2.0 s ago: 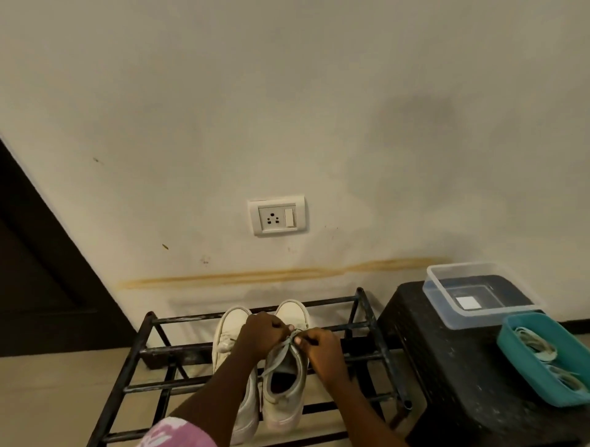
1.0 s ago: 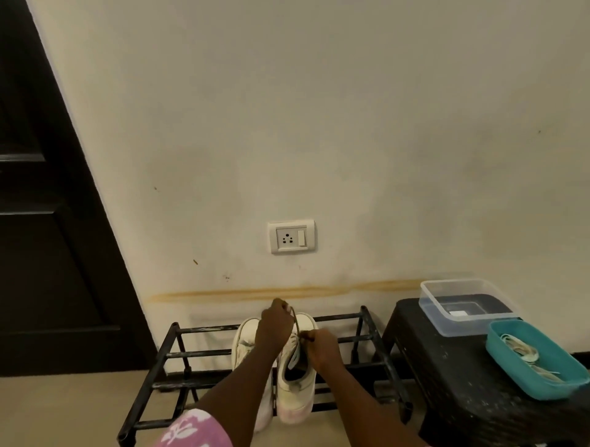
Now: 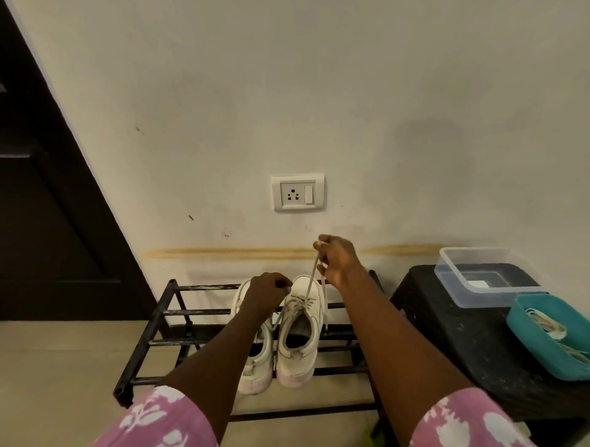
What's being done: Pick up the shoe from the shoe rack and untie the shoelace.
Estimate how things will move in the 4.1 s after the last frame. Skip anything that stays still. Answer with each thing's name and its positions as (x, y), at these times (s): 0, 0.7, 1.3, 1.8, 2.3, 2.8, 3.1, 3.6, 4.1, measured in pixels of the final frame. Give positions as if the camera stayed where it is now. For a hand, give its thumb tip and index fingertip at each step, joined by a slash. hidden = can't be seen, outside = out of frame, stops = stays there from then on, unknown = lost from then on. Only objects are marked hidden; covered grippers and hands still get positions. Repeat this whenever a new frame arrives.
white shoelace: (308, 288) (303, 302) (303, 304) (303, 301) (303, 257) (318, 248) (315, 262) (302, 302) (308, 305)
left hand: (287, 287)/(290, 283) (302, 291)/(285, 308) (293, 303)/(291, 303) (294, 298)/(294, 299) (264, 205)/(269, 224) (266, 110)/(283, 129) (307, 194)/(309, 199) (303, 307)/(295, 303) (305, 309)/(301, 319)
right hand: (318, 251)/(317, 241) (311, 297)/(306, 294) (315, 307)/(308, 312) (318, 299)/(314, 294) (326, 247)/(324, 238) (341, 142)/(337, 132) (328, 202)/(330, 192) (304, 310)/(309, 302) (313, 311)/(313, 298)

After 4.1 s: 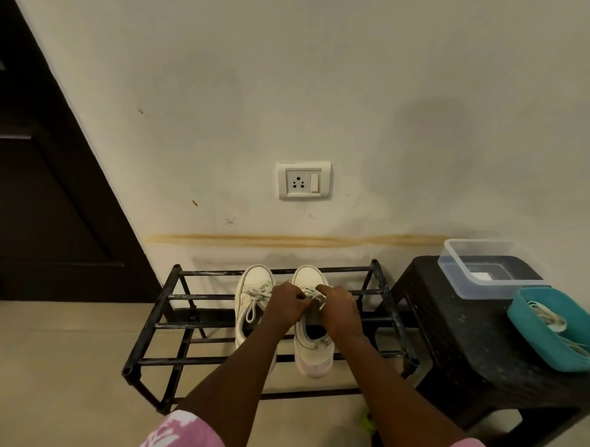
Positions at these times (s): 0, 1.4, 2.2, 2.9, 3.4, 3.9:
white shoelace: (312, 293) (307, 297) (314, 295) (315, 295) (339, 291) (308, 293)
left hand: (308, 297)/(304, 306) (310, 303)/(303, 311) (305, 303)/(302, 310) (305, 302)/(301, 308) (305, 302)/(302, 308) (305, 312)/(299, 304)
right hand: (316, 298)/(316, 286) (311, 294)/(312, 288) (337, 285)/(339, 273) (328, 281)/(326, 281) (387, 274)/(386, 275) (311, 295)/(309, 290)

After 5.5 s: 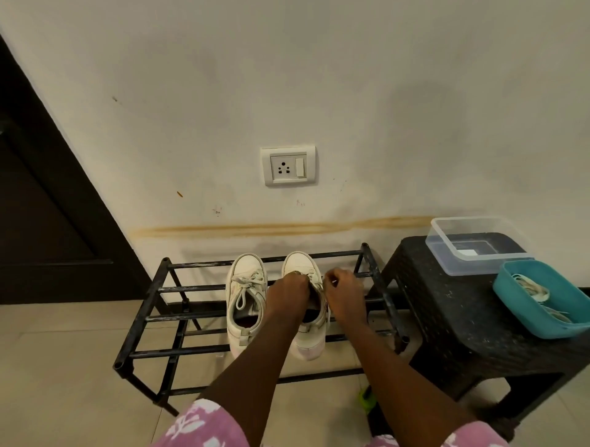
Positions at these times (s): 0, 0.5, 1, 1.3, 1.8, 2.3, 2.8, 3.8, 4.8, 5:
white shoelace: (319, 284) (314, 280) (306, 277) (317, 281) (308, 276) (303, 277) (312, 278) stops
left hand: (304, 280)/(303, 278) (301, 274)/(299, 276) (290, 271)/(291, 271) (310, 280)/(312, 276) (304, 269)/(304, 269) (281, 264)/(286, 243) (312, 279)/(307, 279) (311, 280)/(311, 277) (312, 283)/(313, 278) (308, 279)/(306, 280)
right hand: (325, 277)/(325, 276) (313, 284)/(319, 282) stops

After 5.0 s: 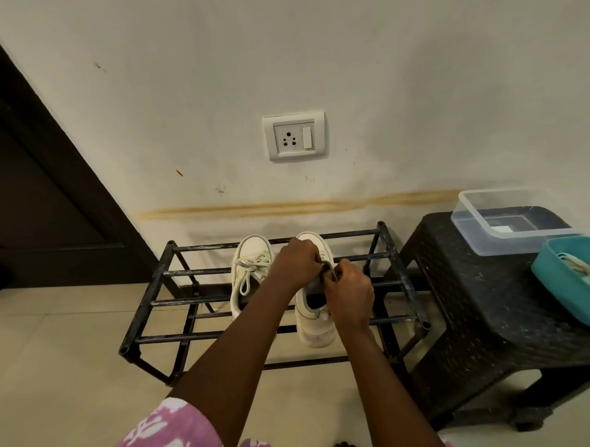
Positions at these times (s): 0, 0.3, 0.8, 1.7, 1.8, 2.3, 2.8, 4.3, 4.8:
white shoelace: (324, 263) (320, 258) (321, 258) (312, 259) (311, 260) (323, 255) (304, 256) (323, 257) (318, 257)
left hand: (317, 261)/(315, 263) (313, 254)/(310, 261) (313, 258)/(316, 255) (301, 252)/(302, 262) (292, 255)/(298, 264) (321, 258)/(312, 253) (286, 233)/(285, 246) (325, 262)/(320, 257) (310, 254)/(307, 252)

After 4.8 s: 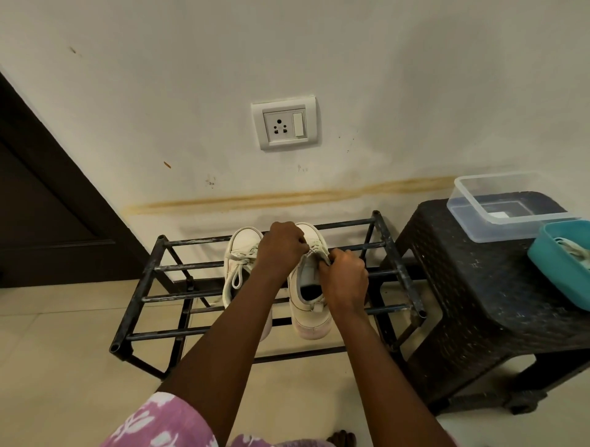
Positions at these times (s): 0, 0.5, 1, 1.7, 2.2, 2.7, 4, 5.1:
white shoelace: (313, 248) (297, 247) (318, 248) (297, 249) (300, 253) (299, 249) (326, 245) (332, 245)
left hand: (304, 245)/(301, 243) (269, 225)/(266, 221) (313, 249)/(307, 246) (263, 239)/(260, 242) (276, 251)/(276, 239) (301, 265)/(293, 275) (292, 266)/(290, 268) (292, 265)/(290, 268)
right hand: (324, 253)/(331, 250) (323, 254)/(331, 254) (325, 255)/(332, 252) (324, 253)/(333, 253) (318, 257)/(317, 239) (308, 248)/(305, 247) (357, 226)/(362, 228) (388, 227)/(388, 229)

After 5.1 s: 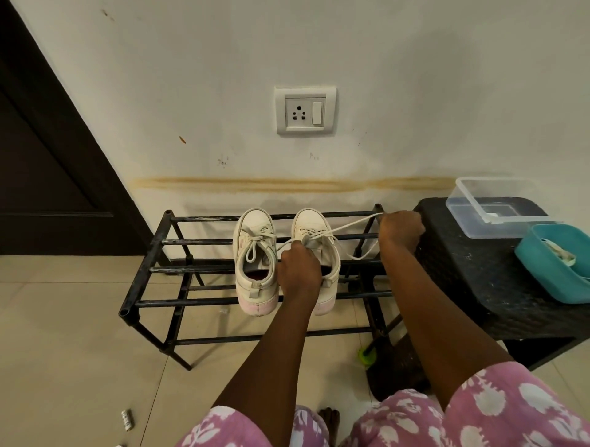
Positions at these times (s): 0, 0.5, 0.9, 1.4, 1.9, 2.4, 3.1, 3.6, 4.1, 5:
white shoelace: (339, 230) (307, 235) (320, 234) (326, 234) (307, 232) (322, 234) (312, 233) (333, 231) (304, 232) (309, 232)
right hand: (393, 216)/(393, 220) (313, 231)/(311, 231) (352, 219)/(349, 219) (340, 229)/(340, 239) (313, 228)/(314, 231) (344, 241)/(339, 236) (325, 220)/(324, 220) (363, 221)/(368, 222) (309, 226)/(313, 221) (310, 228)/(315, 221)

